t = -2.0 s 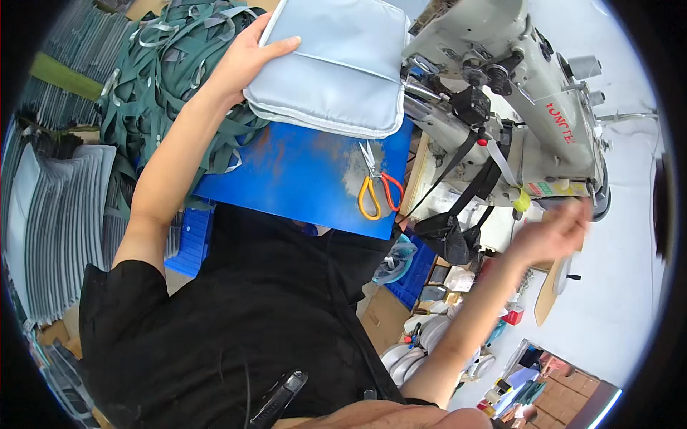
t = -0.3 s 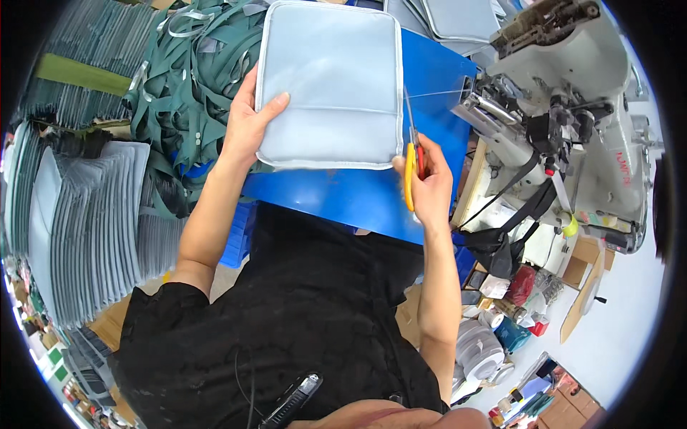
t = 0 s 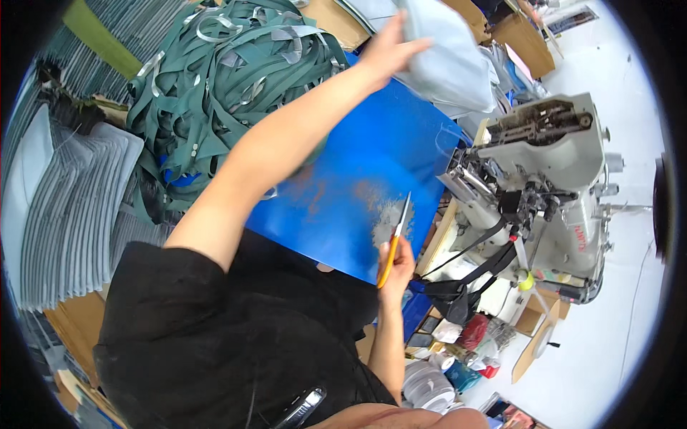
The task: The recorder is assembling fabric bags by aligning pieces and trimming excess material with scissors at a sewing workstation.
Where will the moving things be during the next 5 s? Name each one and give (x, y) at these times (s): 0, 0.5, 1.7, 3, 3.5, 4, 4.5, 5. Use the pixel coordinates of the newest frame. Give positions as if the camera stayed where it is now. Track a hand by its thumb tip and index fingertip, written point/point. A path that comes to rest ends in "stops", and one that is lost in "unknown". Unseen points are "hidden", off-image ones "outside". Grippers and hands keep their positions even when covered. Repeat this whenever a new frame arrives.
light gray padded fabric bag: (445, 54) (465, 86) stops
red and yellow handled scissors: (394, 242) (403, 266) (418, 226) (387, 244) (398, 262) stops
green zipper strip loop: hidden hidden hidden (273, 61) (311, 159) (329, 204) (347, 210) (336, 204)
left hand: (431, 44)/(414, 19) (451, 184)/(457, 167) (445, 162)/(445, 154) outside unknown
right hand: (380, 244)/(391, 232) (392, 272)/(409, 248) (421, 221)/(427, 200) (386, 256)/(395, 244) (375, 260)/(383, 244) (336, 226)/(347, 205) (377, 211)/(406, 183) (364, 226)/(384, 199)

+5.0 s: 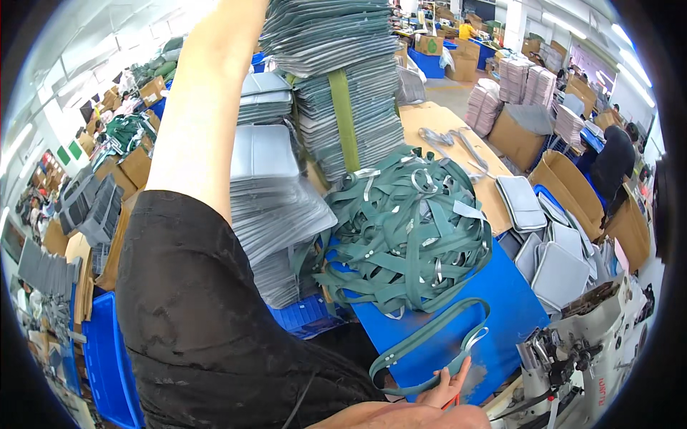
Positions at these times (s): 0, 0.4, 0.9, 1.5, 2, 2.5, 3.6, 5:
green zipper strip loop: (432, 345) (429, 347) (392, 356) (434, 350) (476, 341) (488, 349) (475, 358) hidden
gray and green fabric panel with mesh pocket: hidden hidden (454, 286) (417, 348) (427, 352) (439, 363) (454, 367) (463, 338)
left hand: outside outside (448, 363)/(456, 350) (452, 366)/(462, 348) (469, 325)/(476, 314) (492, 327)/(491, 322) (469, 338)/(474, 328) (522, 315)/(524, 307)
right hand: (442, 369)/(468, 356) (439, 363)/(464, 351) (476, 346)/(474, 333) (449, 371)/(451, 368) (454, 372)/(458, 381) (465, 378)/(469, 381) (459, 386)/(473, 376) (497, 359)/(495, 353)

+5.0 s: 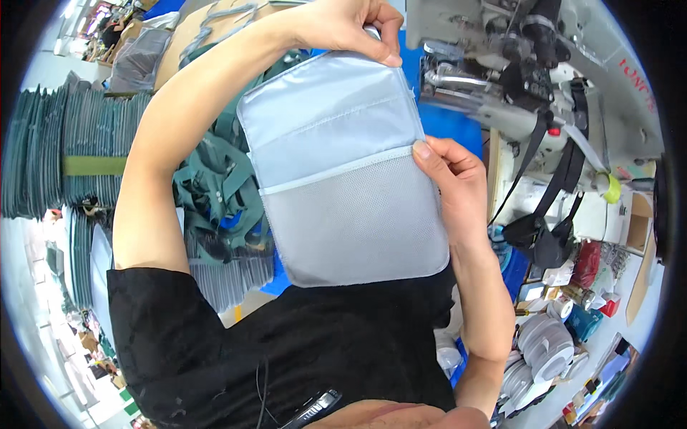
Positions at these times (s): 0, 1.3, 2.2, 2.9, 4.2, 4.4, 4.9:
green zipper strip loop: hidden (425, 180) (413, 133) (434, 124) (414, 138) (422, 150) (433, 127)
gray and green fabric panel with mesh pocket: (343, 172) (359, 101) (414, 65) (398, 136) (257, 170) (316, 202) (395, 163)
left hand: (389, 70)/(382, 60) (334, 162)/(401, 149) (378, 89)/(383, 66) (411, 190)/(427, 119) (374, 106)/(367, 91) (401, 121)/(401, 104) (403, 227)/(411, 151)
right hand: (415, 150)/(410, 142) (436, 122)/(428, 107) (425, 101)/(418, 91) (423, 117)/(422, 95) (428, 102)/(421, 93) (431, 102)/(426, 90) (421, 135)/(421, 111)

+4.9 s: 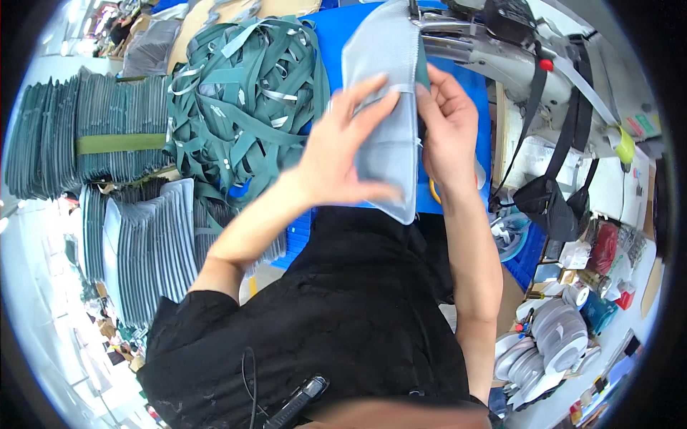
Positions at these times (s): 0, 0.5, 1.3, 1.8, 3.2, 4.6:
green zipper strip loop: (423, 75) (396, 209) (371, 103) (381, 101) (404, 92) (397, 59)
gray and green fabric panel with mesh pocket: (386, 113) (347, 109) (389, 27) (399, 25) (377, 69) (383, 29)
left hand: (399, 178)/(399, 97) (324, 177)/(392, 166) (337, 38)/(378, 33) (347, 42)/(358, 25) (361, 109)/(392, 71) (378, 53)/(407, 27)
right hand: (413, 85)/(412, 63) (424, 168)/(426, 135) (419, 61)/(415, 48) (419, 55)/(416, 46) (405, 98)/(420, 94) (415, 45)/(414, 41)

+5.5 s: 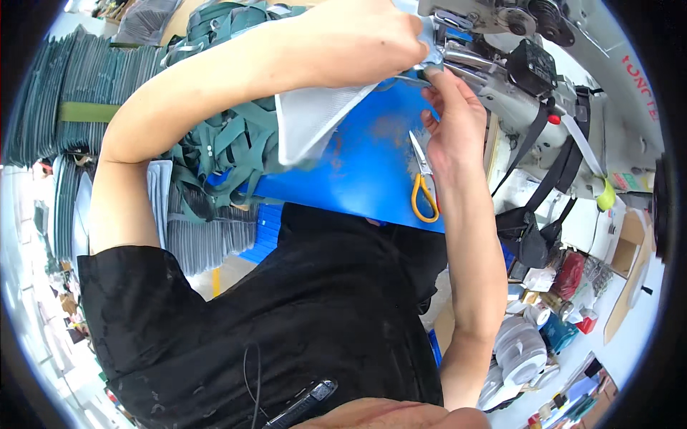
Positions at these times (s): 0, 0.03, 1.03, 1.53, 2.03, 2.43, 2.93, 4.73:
gray and green fabric panel with mesh pocket: (322, 113) (322, 115) (375, 136) (393, 136) (369, 125) (375, 103) (354, 97) (362, 43)
left hand: (387, 60)/(391, 49) (389, 60)/(391, 48) (420, 86)/(426, 67) (410, 75)/(435, 55) (412, 86)/(437, 66) (319, 75)/(312, 48) (292, 63)/(300, 38) (316, 27)/(325, 23)
right hand: (427, 72)/(429, 68) (429, 71)/(430, 67) (434, 74)/(427, 67) (424, 101)/(427, 82) (434, 89)/(423, 71) (445, 75)/(427, 68) (537, 113)/(509, 100) unknown

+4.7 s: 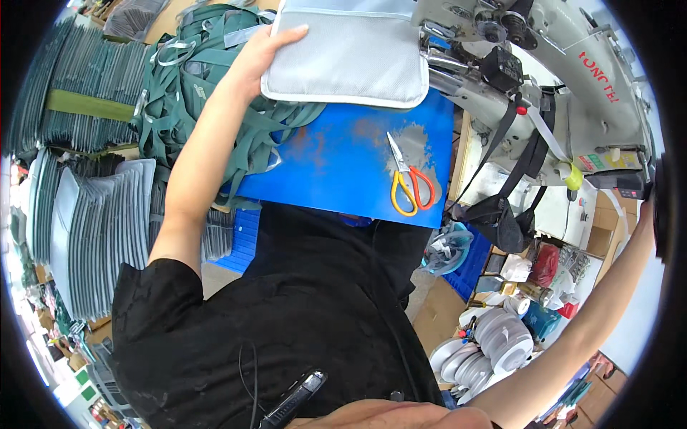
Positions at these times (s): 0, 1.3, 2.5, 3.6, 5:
red and yellow handled scissors: (406, 175) (382, 142) (405, 149) (405, 149) (405, 136)
green zipper strip loop: hidden hidden (342, 151) (327, 146) (367, 141)
gray and green fabric panel with mesh pocket: (346, 48) (260, 106) (336, 186) (319, 191) (340, 183)
left hand: (306, 32)/(312, 29) (232, 127)/(232, 110) (270, 211)/(267, 213) (273, 207)/(269, 199) (332, 180)/(327, 143)

